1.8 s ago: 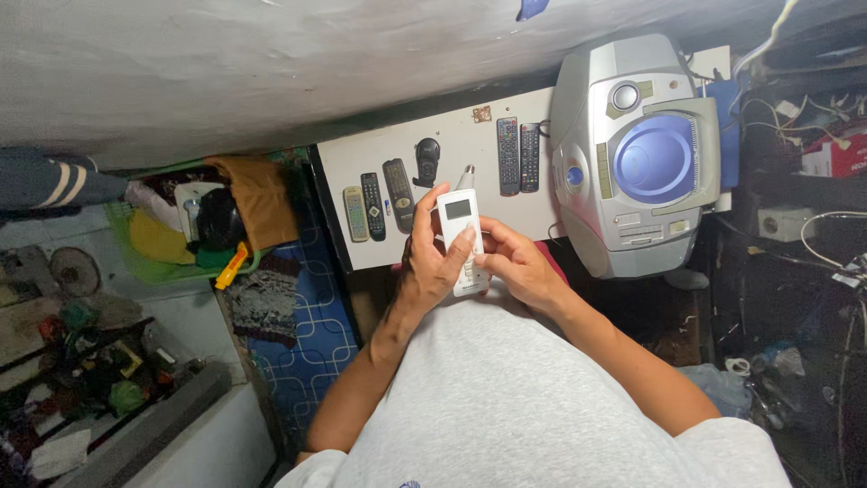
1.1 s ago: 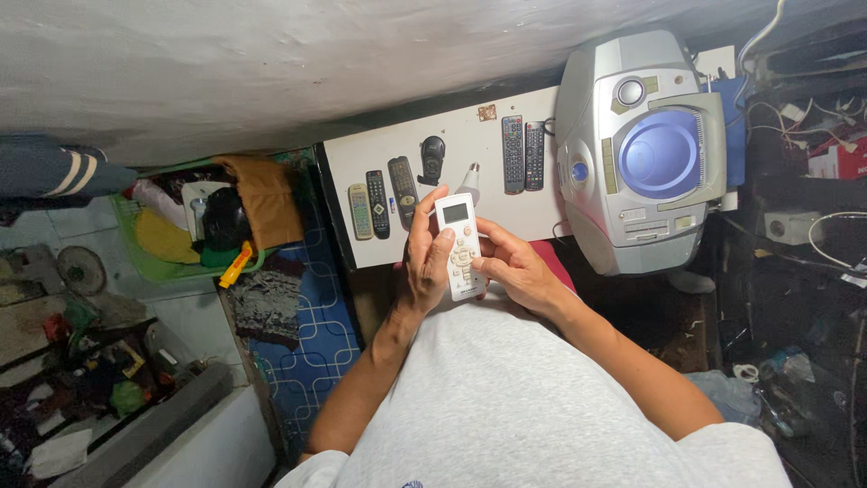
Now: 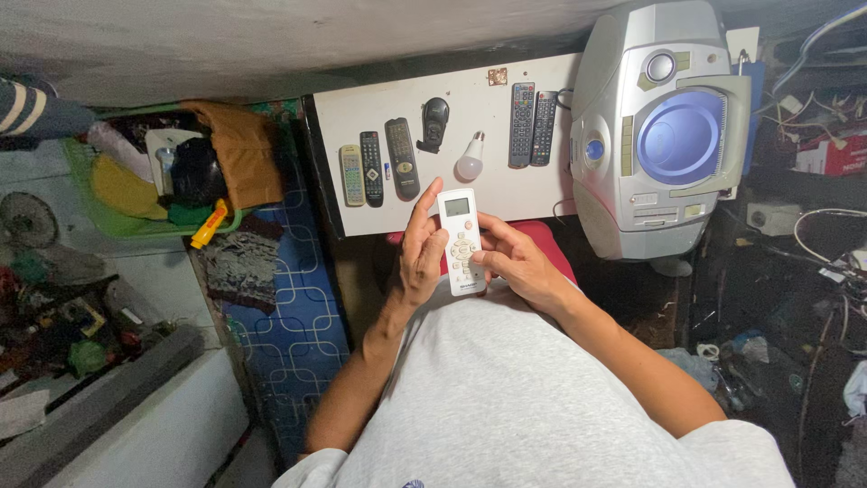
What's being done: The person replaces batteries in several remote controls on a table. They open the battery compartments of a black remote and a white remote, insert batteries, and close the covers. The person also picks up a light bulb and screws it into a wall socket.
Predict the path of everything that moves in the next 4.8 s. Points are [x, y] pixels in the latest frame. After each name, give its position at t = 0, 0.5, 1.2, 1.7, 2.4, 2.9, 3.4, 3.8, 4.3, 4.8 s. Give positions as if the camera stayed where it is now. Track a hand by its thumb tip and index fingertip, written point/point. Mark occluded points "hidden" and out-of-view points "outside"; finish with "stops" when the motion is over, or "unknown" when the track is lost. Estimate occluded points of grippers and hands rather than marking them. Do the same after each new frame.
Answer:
white remote with display: [462, 241] [457, 242] [445, 240] [446, 230] [475, 204] [559, 146] [565, 120] [554, 118] [536, 152] [536, 152]
long black remote with colored buttons: [520, 125] [520, 125] [520, 125] [520, 125] [520, 125] [520, 125] [520, 125] [520, 125] [580, 92] [552, 136]
left hand: [440, 234]/[435, 182] [437, 234]/[430, 183] [430, 234]/[420, 184] [430, 227]/[423, 177] [463, 211]/[455, 173] [438, 244]/[427, 218] [432, 265]/[420, 246] [436, 263]/[425, 242] [437, 258]/[426, 239] [445, 256]/[433, 234]
right hand: [474, 255]/[462, 215] [473, 257]/[461, 217] [471, 268]/[458, 222] [473, 271]/[459, 223] [467, 243]/[492, 208] [548, 169]/[574, 157] [549, 149]/[577, 137] [543, 152]/[566, 136] [565, 155]/[585, 135] [559, 180]/[569, 163]

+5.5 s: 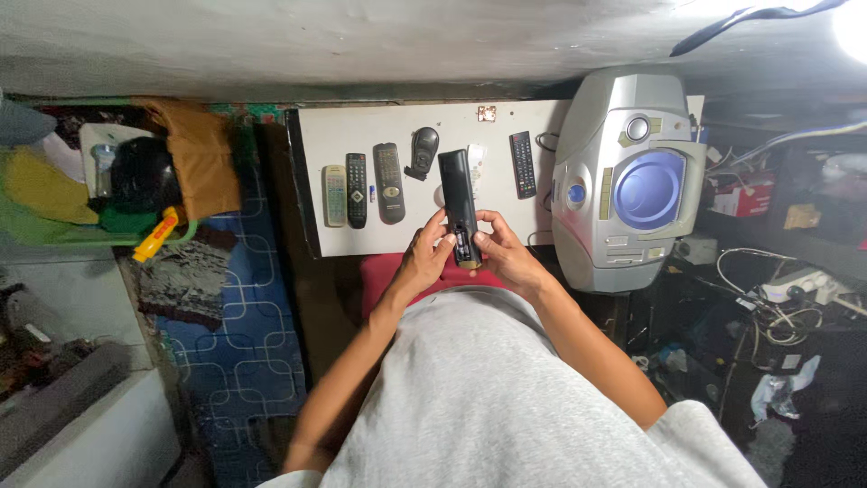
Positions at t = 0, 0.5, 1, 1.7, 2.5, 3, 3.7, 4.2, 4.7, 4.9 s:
long black remote with colored buttons: [459, 207] [518, 149] [506, 139] [497, 116] stops
large gray remote: [389, 183] [389, 183] [426, 157] [385, 199] [351, 169] [306, 167] [288, 172] [271, 176] [275, 214] [279, 218]
small blue and white battery: [371, 192] [371, 192] [371, 192] [410, 180] [427, 185] [425, 185] [449, 169] [463, 189] [436, 202] [413, 219]
left hand: [452, 239]/[447, 207] [419, 207]/[409, 190] [440, 181]/[409, 154] [369, 211]/[376, 191] [332, 189]/[341, 158] [337, 200]/[307, 108] [372, 194]/[258, 89] [371, 203]/[260, 109] [377, 230]/[278, 136] [384, 230]/[284, 137]
right hand: [478, 236]/[470, 221] [522, 185]/[538, 173] [524, 180]/[540, 169] [406, 186]/[413, 172] [419, 181]/[418, 171] [429, 182]/[436, 166] [474, 152]/[470, 134] [484, 187]/[469, 162] [482, 186]/[468, 184] [454, 218]/[456, 211]

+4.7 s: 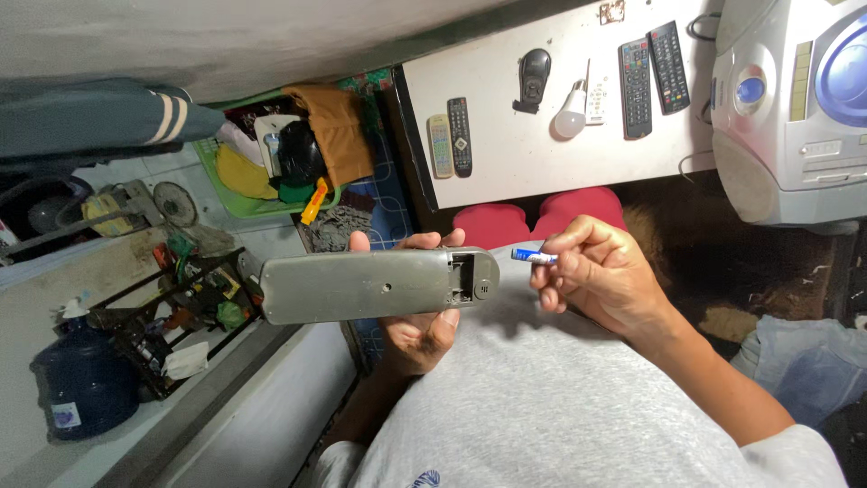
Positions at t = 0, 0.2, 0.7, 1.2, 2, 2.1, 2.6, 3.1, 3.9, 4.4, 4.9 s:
large gray remote: [378, 283] [383, 285] [389, 302] [427, 291] [459, 226] [469, 225] [510, 216] [466, 186] [495, 195] [576, 223] [539, 220]
small blue and white battery: [534, 256] [507, 277] [475, 276] [487, 288] hidden hidden hidden hidden hidden hidden hidden
left hand: [455, 312]/[355, 241] [464, 308]/[360, 242] [483, 309]/[378, 252] [478, 316]/[405, 238] [452, 264]/[426, 213] [455, 259]/[436, 205] [473, 261]/[462, 212] [470, 229]/[458, 191] [478, 238]/[483, 194] [520, 220]/[541, 177] [555, 181]/[580, 140]
right hand: [570, 258]/[554, 254] [534, 301]/[536, 292] [486, 318]/[485, 296] [479, 321]/[476, 251] [503, 295]/[500, 271] [509, 292]/[502, 273] [513, 273]/[506, 252] [483, 247]/[499, 208] [495, 236]/[495, 219] [532, 262]/[540, 262] [497, 261]/[509, 264]

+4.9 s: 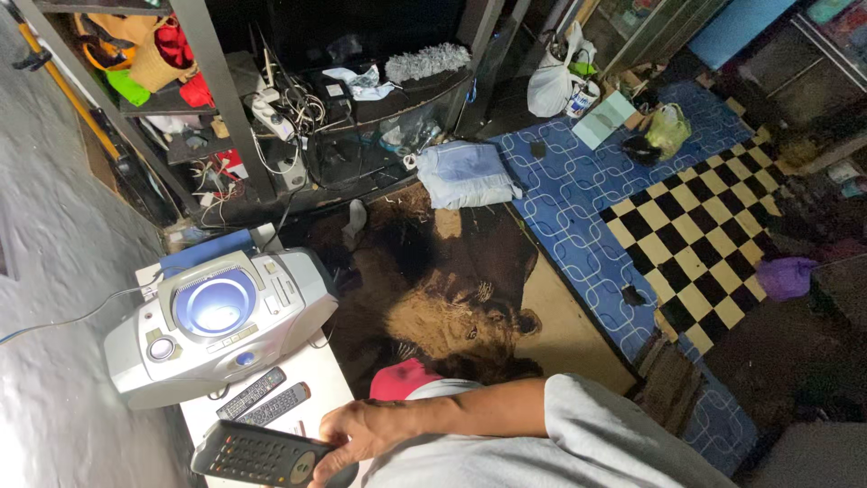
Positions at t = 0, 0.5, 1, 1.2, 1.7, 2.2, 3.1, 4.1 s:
large gray remote: [271, 457] outside outside outside outside outside stops
left hand: [292, 406]/[257, 390] [324, 461]/[286, 443] outside outside outside outside outside outside
right hand: [324, 483]/[343, 458] [327, 456]/[327, 445] outside outside outside outside outside outside

